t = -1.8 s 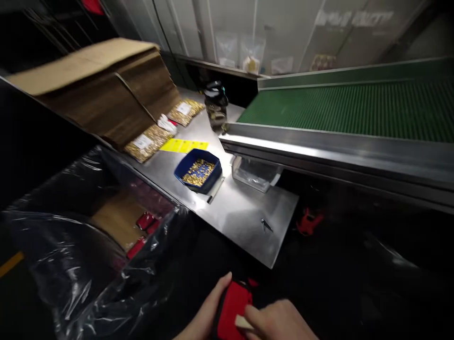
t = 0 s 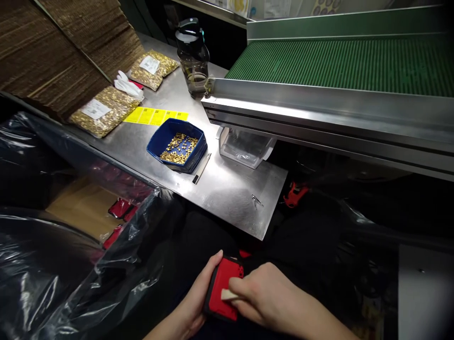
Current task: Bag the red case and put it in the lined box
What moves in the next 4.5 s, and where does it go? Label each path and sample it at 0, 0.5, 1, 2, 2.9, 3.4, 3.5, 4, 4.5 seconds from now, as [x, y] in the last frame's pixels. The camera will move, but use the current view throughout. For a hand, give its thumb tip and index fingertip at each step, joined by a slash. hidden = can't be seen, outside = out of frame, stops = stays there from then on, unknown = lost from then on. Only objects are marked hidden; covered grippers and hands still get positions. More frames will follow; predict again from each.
red case with black trim: [224, 289] [211, 279] [199, 263] [209, 270] [213, 272] [220, 273] [226, 276] [215, 267] [217, 257]
beige half-round pad: [230, 295] [226, 215] [212, 188] stops
orange air blow gun: [295, 195] [295, 195] [295, 195] [260, 282] [253, 270] [270, 265] [262, 271] [267, 278] [291, 195]
left hand: [220, 251]/[235, 272] [207, 243]/[228, 252] [191, 236]/[209, 233] [200, 255]/[206, 240] [212, 274]/[211, 242] [217, 299]/[231, 252] [222, 299]/[237, 253] [213, 249]/[216, 237] [214, 243]/[216, 233]
right hand: [238, 297]/[245, 295] [220, 216]/[224, 221] [303, 204]/[294, 198] [271, 286]/[272, 278] [260, 280]/[270, 277] [280, 284]/[293, 287] [273, 282]/[285, 283] [283, 280]/[276, 268] [292, 194]/[289, 186]

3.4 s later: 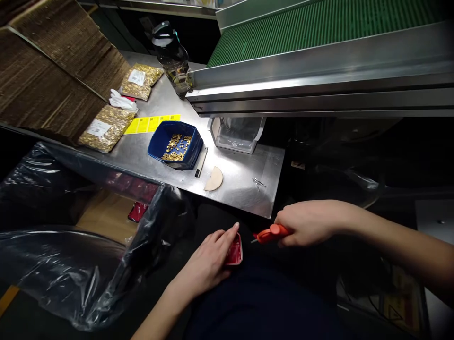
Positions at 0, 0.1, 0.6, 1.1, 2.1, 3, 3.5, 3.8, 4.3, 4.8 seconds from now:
red case with black trim: [231, 250] [237, 251] [227, 247] [228, 239] [235, 188] [233, 192] stops
orange air blow gun: [273, 232] [266, 239] [274, 246] [292, 172] [296, 171] stops
small clear plastic bag: hidden hidden hidden hidden hidden hidden hidden [238, 136] [244, 173] [266, 192]
left hand: [232, 271]/[238, 229] [235, 270]/[242, 229] [221, 230]/[225, 221] [221, 224]/[224, 218] [237, 178]/[232, 176] [229, 166]/[227, 163] [240, 123]/[235, 124] [230, 135]/[228, 140] [239, 188]/[239, 192] [265, 209]/[263, 208]
right hand: [284, 246]/[297, 248] [278, 247]/[290, 246] [288, 245]/[282, 237] [293, 171]/[289, 164] [338, 197]/[329, 197] [336, 195]/[331, 194] [335, 192]/[330, 191] [330, 191]/[325, 190] [246, 178]/[244, 181] [260, 191]/[264, 201]

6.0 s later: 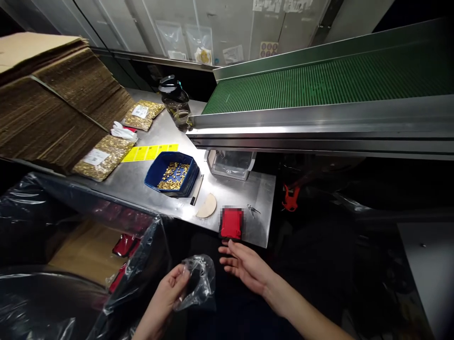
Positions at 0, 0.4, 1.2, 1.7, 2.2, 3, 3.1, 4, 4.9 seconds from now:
red case with black trim: [231, 223] [237, 219] [239, 268] [236, 246] [248, 230] [242, 265] [242, 267] [241, 286] [233, 281]
small clear plastic bag: [197, 281] [211, 269] [235, 249] [237, 243] [247, 230] [244, 264] [246, 266] [243, 281] [235, 273]
right hand: [229, 240]/[226, 246] [236, 229]/[235, 235] [253, 287]/[251, 288] [248, 265]/[246, 264] [254, 241]/[246, 241] [257, 274]/[257, 277] [263, 257]/[261, 262] [264, 250]/[262, 255] [255, 267]/[249, 246]

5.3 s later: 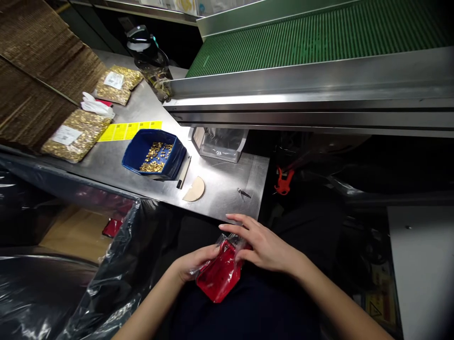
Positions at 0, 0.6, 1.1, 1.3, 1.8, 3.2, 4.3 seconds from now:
red case with black trim: [220, 273] [230, 263] [228, 250] [230, 258] [224, 251] [238, 244] [202, 285]
small clear plastic bag: [219, 267] [230, 262] [230, 250] [231, 257] [223, 250] [238, 242] [201, 284]
left hand: [220, 250]/[234, 254] [228, 259]/[237, 237] [242, 275]/[228, 232] [240, 276]/[232, 240] [217, 234]/[230, 244] [234, 230]/[241, 220] [200, 307]/[206, 265]
right hand: [236, 257]/[222, 228] [240, 237]/[240, 247] [242, 238]/[241, 244] [240, 253]/[244, 264] [229, 278]/[233, 284] [241, 260]/[238, 267] [216, 289]/[222, 292]

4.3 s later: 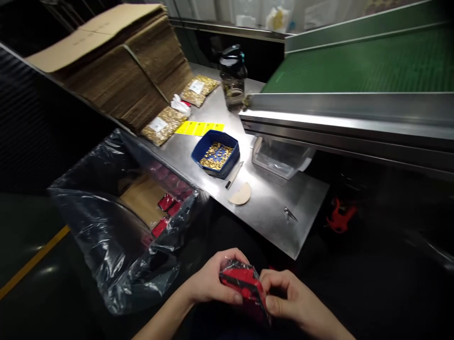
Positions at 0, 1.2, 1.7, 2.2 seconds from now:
red case with black trim: [245, 290] [132, 202] [149, 217] hidden
small clear plastic bag: [244, 288] [132, 202] [149, 217] hidden
left hand: [241, 311]/[248, 271] [139, 201]/[139, 199] [157, 213]/[156, 211] unknown
right hand: [264, 303]/[264, 308] [260, 253]/[258, 246] unknown

